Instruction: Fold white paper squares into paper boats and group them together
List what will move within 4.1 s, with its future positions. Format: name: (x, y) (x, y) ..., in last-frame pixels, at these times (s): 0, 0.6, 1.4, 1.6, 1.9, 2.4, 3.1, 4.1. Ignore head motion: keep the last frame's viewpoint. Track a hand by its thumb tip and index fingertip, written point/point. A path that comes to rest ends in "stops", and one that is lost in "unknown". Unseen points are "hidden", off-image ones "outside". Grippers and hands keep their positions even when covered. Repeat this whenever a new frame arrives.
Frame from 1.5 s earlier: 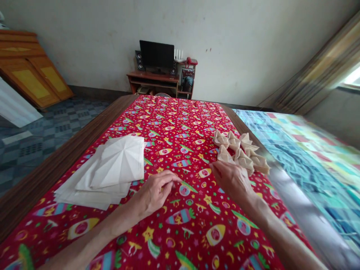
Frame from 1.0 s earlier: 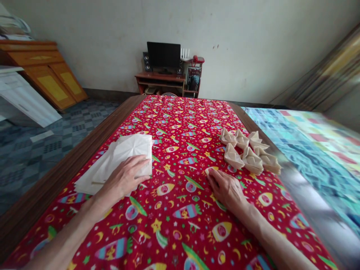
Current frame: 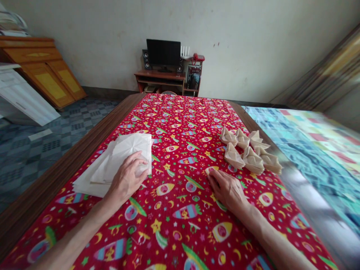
white paper square: (130, 154) (129, 153) (176, 171) (181, 174) (184, 182) (190, 183) (191, 171) (189, 170)
left hand: (146, 168)/(146, 165) (143, 166)/(142, 169) (194, 194)/(194, 200) (197, 199)/(198, 204) (159, 191)/(181, 179) (175, 193)/(188, 188) (174, 176)/(168, 186) (173, 175)/(171, 169)
right hand: (210, 177)/(210, 179) (210, 177)/(210, 180) (199, 192)/(193, 178) (199, 192)/(191, 186) (207, 193)/(197, 188) (216, 199)/(203, 193) (207, 180)/(209, 189) (205, 177)/(208, 183)

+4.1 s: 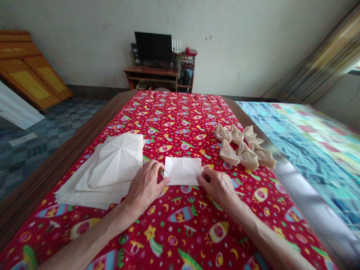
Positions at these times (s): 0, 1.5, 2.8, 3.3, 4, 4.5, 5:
left hand: (167, 176)/(164, 171) (185, 182)/(191, 171) (191, 194)/(195, 177) (185, 199)/(186, 177) (177, 177)/(182, 162) (166, 183)/(170, 165) (172, 185)/(185, 178)
right hand: (200, 176)/(204, 182) (200, 173)/(204, 179) (200, 177)/(198, 171) (195, 204)/(192, 180) (183, 197)/(181, 174) (201, 200)/(195, 181) (201, 195)/(194, 181)

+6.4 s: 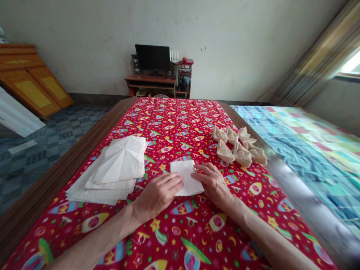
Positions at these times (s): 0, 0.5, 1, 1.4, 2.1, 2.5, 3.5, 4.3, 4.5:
white paper square: (186, 178) (185, 178) (185, 171) stops
left hand: (176, 188)/(184, 184) (170, 186)/(181, 183) (173, 177)/(173, 183) (173, 172)/(170, 178) (177, 179)/(190, 173) (181, 184)/(191, 175) (184, 187)/(192, 176) (185, 192)/(190, 178) (179, 190)/(187, 178)
right hand: (197, 177)/(191, 176) (201, 185)/(195, 184) (199, 178)/(200, 185) (198, 173)/(200, 179) (197, 171)/(200, 176) (198, 171)/(200, 176) (194, 185)/(187, 176) (195, 189)/(190, 179) (197, 187)/(192, 179)

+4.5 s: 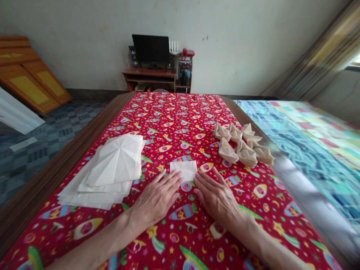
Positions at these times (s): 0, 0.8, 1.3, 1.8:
left hand: (178, 193)/(186, 179) (171, 194)/(180, 180) (168, 191)/(180, 178) (168, 184)/(178, 169)
right hand: (197, 189)/(192, 180) (198, 172)/(196, 159) (195, 174)/(199, 178) (199, 181)/(197, 183)

